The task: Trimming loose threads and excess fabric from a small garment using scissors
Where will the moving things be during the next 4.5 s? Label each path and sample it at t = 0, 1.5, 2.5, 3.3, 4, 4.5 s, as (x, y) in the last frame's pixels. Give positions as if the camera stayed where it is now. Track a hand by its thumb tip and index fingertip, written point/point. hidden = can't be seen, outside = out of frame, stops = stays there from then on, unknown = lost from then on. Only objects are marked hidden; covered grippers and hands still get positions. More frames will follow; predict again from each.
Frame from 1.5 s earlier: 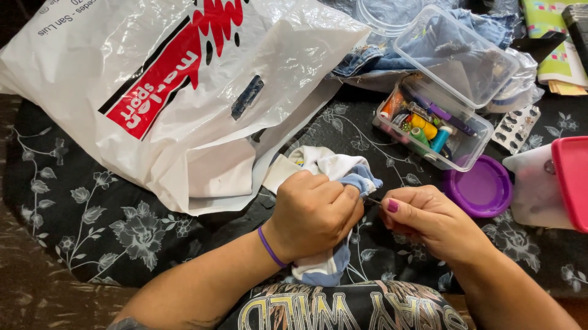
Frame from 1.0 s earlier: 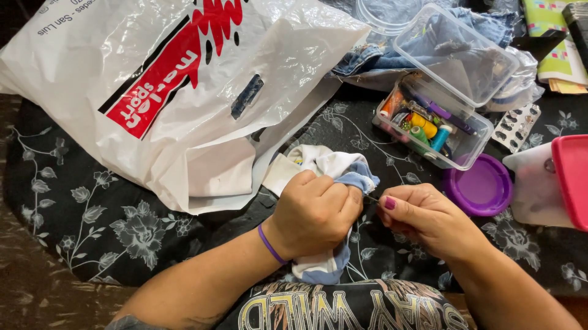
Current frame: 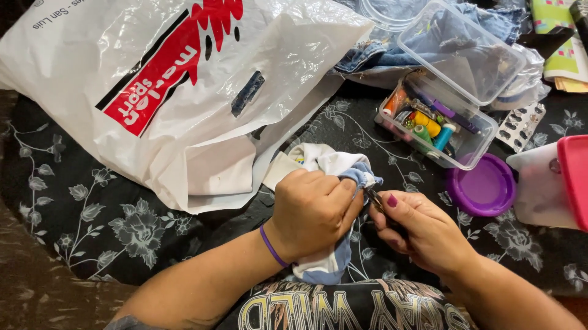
small white and blue garment: (338, 195) (342, 195) (344, 208) stops
left hand: (363, 184)/(339, 204) (366, 186)/(345, 198) (356, 166)/(323, 208) (368, 188)/(366, 186) (365, 182)/(349, 199) (360, 190)/(363, 177)

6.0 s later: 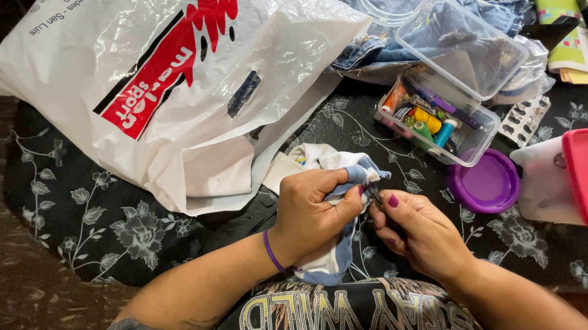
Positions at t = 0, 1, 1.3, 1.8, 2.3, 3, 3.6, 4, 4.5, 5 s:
left hand: (355, 188)/(359, 181) (357, 184)/(358, 180) (358, 183)/(354, 189) (358, 185)/(354, 189) (359, 185)/(347, 197) (358, 185)/(354, 189) (360, 183)/(355, 190) (360, 182)/(354, 188) (362, 183)/(354, 188) (361, 185)/(353, 194)
right hand: (387, 194)/(380, 224) (385, 192)/(375, 221) (383, 192)/(374, 221) (387, 192)/(374, 220) (387, 193)/(373, 220) (384, 193)/(374, 222) (388, 190)/(375, 221) (389, 185)/(376, 221) stops

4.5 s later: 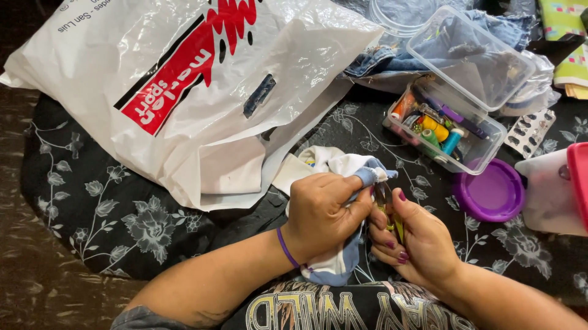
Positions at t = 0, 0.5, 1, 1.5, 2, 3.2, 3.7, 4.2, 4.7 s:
left hand: (369, 188)/(362, 193) (369, 190)/(360, 198) (368, 193)/(359, 203) (368, 194)/(358, 205) (365, 193)/(358, 200) (366, 197)/(352, 210) (368, 197)/(355, 207) (371, 201)/(358, 209) (369, 201)/(357, 213)
right hand: (396, 190)/(382, 225) (396, 190)/(381, 225) (392, 191)/(380, 226) (385, 196)/(382, 225) (393, 193)/(383, 226) stops

